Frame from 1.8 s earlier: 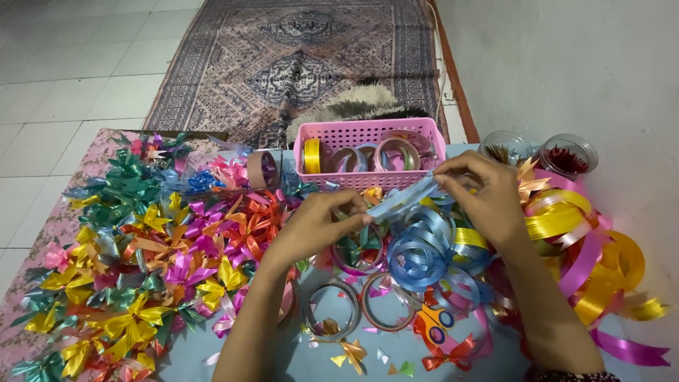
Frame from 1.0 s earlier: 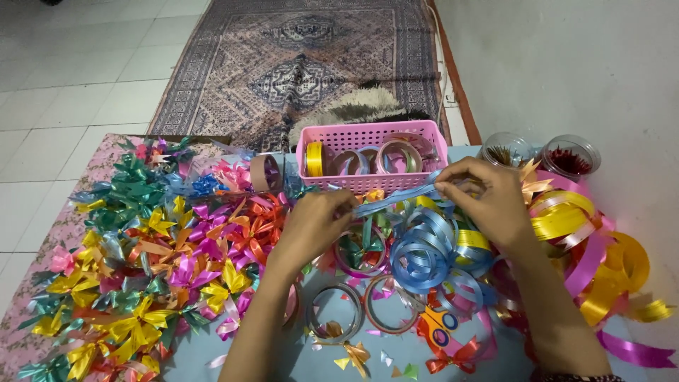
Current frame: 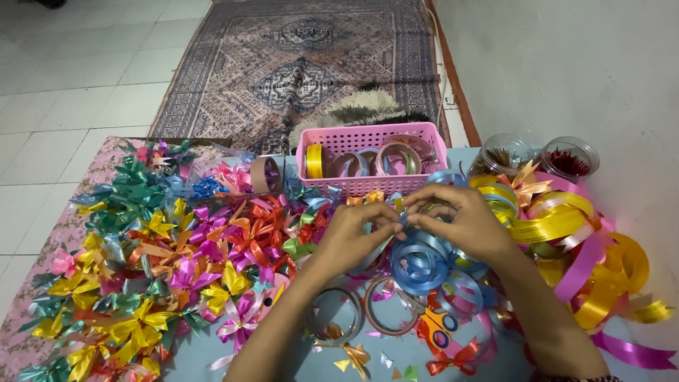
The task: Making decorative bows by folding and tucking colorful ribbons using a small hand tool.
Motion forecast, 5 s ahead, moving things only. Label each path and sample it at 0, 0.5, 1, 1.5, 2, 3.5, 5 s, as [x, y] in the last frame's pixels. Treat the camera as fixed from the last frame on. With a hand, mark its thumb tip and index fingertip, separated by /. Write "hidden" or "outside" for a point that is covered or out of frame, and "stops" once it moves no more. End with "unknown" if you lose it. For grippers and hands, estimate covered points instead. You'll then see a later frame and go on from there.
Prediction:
light blue ribbon strip: [384, 244] [389, 238] [378, 248] [373, 251] [377, 255] [364, 253] [372, 240]
orange-handled scissors: [433, 322] [433, 322] [433, 322] [433, 322] [433, 322] [417, 312] [396, 261]
left hand: [399, 231]/[401, 224] [397, 226]/[401, 219] [393, 228]/[398, 220] [394, 234]/[398, 227] [397, 228]/[401, 224] [369, 236]/[370, 231] [365, 234]/[366, 228]
right hand: [414, 223]/[405, 202] [412, 225]/[402, 204] [413, 229]/[402, 204] [411, 227]/[404, 224] [410, 221]/[403, 212] [427, 318]/[414, 303] [396, 280]/[390, 237]

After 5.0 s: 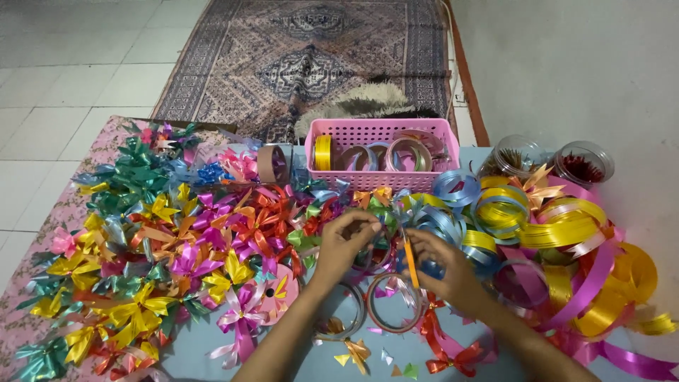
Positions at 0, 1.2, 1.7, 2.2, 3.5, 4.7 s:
light blue ribbon strip: [384, 236] [398, 197] [400, 198] [399, 197] [390, 209] [410, 217]
orange-handled scissors: [410, 258] [417, 228] [416, 228] [414, 227] [445, 220] [448, 224]
left hand: [377, 229]/[378, 223] [391, 197]/[393, 187] [394, 196]/[396, 187] [393, 192]/[395, 183] [380, 201]/[384, 193] [414, 239]/[409, 226]
right hand: [406, 278]/[402, 233] [417, 250]/[409, 199] [420, 248]/[412, 200] [421, 245]/[412, 202] [441, 242]/[423, 203] [422, 232]/[419, 229]

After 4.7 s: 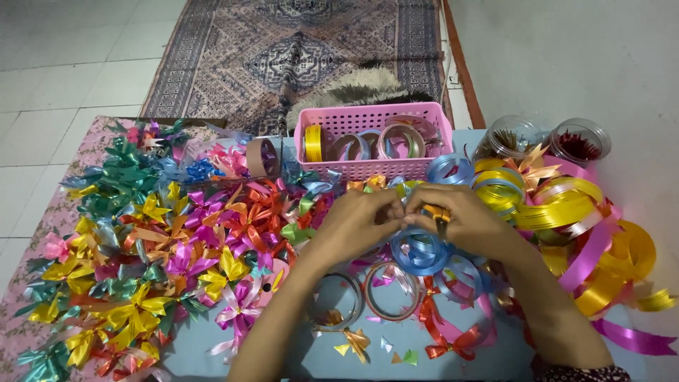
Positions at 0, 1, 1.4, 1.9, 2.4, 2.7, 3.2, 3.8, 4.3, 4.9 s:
light blue ribbon strip: [399, 208] [327, 182] hidden hidden hidden [277, 252] stops
orange-handled scissors: [434, 213] [425, 235] [434, 220] [437, 218] [440, 220] [429, 226] [414, 230] [432, 233] [429, 251] [434, 241]
light blue ribbon strip: hidden [412, 213] [397, 216] [388, 207] [386, 180] [396, 168] [390, 190] [402, 205] [382, 212] [388, 211]
left hand: [403, 230]/[398, 217] [332, 194]/[329, 174] [392, 232]/[401, 210] [361, 222]/[373, 198] [370, 197]/[376, 187] [382, 191]/[382, 176] [381, 216]/[375, 206] [381, 231]/[376, 227] [380, 225]/[373, 232] [383, 227]/[376, 224]
right hand: [411, 223]/[408, 220] [415, 234]/[412, 228] [419, 216]/[412, 213] [425, 209]/[418, 199] [418, 208]/[417, 202] [400, 226]/[396, 214] [389, 233]/[388, 222] [409, 225]/[409, 221] [401, 237]/[403, 252] [408, 233]/[408, 243]

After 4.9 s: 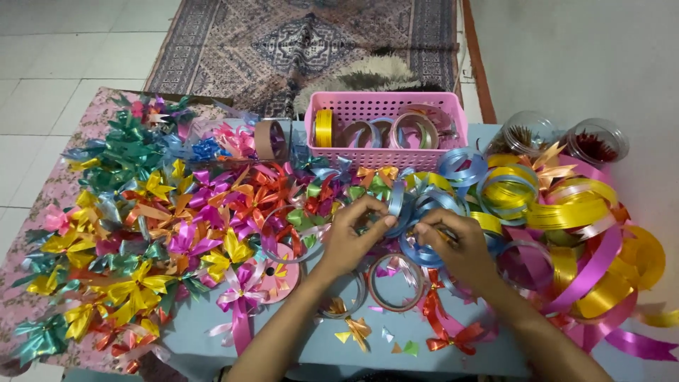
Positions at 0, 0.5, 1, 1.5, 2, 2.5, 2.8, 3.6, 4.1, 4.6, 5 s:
orange-handled scissors: [447, 236] [446, 235] [453, 231] [482, 200] [440, 209] [487, 194] [501, 181] [465, 197] [476, 193] [474, 194] [486, 192]
light blue ribbon strip: [401, 204] [414, 210] [412, 215] [440, 186] [395, 149] [429, 158] [455, 178] [410, 218] [408, 238] [402, 206] [409, 164]
left hand: [395, 219]/[388, 216] [398, 223]/[401, 224] [393, 221]/[403, 221] [423, 181]/[427, 190] [413, 163]/[416, 155] [410, 198]/[416, 195] [420, 218]/[427, 217] [425, 186]/[428, 180] [422, 193]/[427, 186] [422, 195]/[420, 181] [384, 163]/[398, 145]
right hand: [420, 227]/[419, 237] [420, 229]/[414, 224] [447, 221]/[427, 215] [469, 167]/[440, 164] [401, 208]/[397, 203] [458, 165]/[442, 153] [469, 162]/[462, 155] [422, 200]/[426, 193] [437, 189]/[436, 178] [440, 188]/[434, 183] [449, 179]/[449, 174]

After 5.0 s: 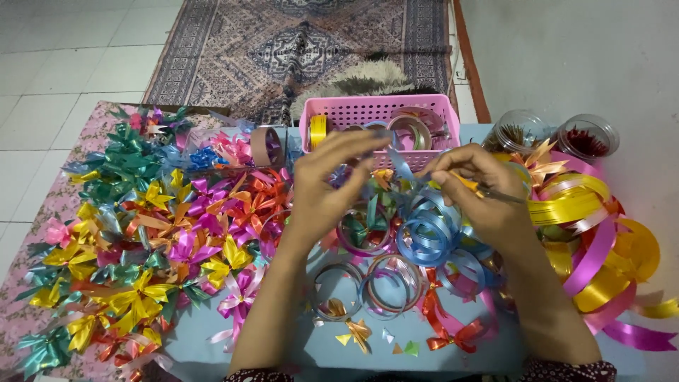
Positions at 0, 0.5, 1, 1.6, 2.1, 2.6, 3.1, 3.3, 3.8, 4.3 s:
orange-handled scissors: [475, 188] [486, 209] [488, 198] [490, 190] [533, 183] [481, 190] [466, 190] [465, 190] [469, 189] [462, 186]
light blue ribbon strip: [399, 162] [331, 203] [418, 196] [417, 191] [424, 165] [410, 199] [406, 215] [402, 222] [400, 214] [396, 221]
left hand: [374, 162]/[387, 144] [289, 122]/[271, 83] [429, 206]/[433, 186] [420, 208]/[417, 173] [364, 178]/[382, 170] [399, 208]/[418, 169] [409, 200]/[414, 188] [411, 197]/[415, 187] [405, 192]/[411, 186] [403, 190]/[406, 180]
right hand: [439, 176]/[439, 171] [437, 228]/[427, 212] [439, 201]/[436, 192] [439, 192]/[443, 176] [480, 167]/[489, 159] [436, 181]/[437, 160] [430, 188]/[425, 171] [427, 190]/[425, 172] [428, 180]/[423, 176] [425, 184]/[419, 175]

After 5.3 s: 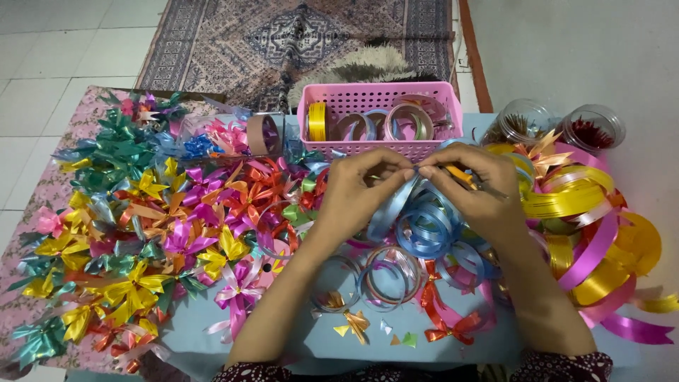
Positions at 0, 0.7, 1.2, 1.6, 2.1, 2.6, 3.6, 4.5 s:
orange-handled scissors: [469, 179] [473, 197] [465, 188] [465, 185] [464, 180] [466, 180] [470, 171] [472, 169]
light blue ribbon strip: [393, 209] [385, 222] [384, 219] [395, 227] [397, 210] [399, 208] stops
left hand: [409, 178]/[409, 168] [404, 195]/[409, 184] [406, 185]/[410, 178] [404, 185]/[408, 178] [408, 185]/[410, 177] [406, 187]/[411, 178] [406, 179]/[409, 170] [411, 183]/[408, 182]
right hand: [430, 170]/[424, 165] [427, 186]/[420, 189] [428, 176]/[419, 175] [425, 175]/[419, 172] [424, 175]/[424, 160] [425, 175]/[435, 171] [420, 173]/[419, 160] [424, 173]/[424, 167]

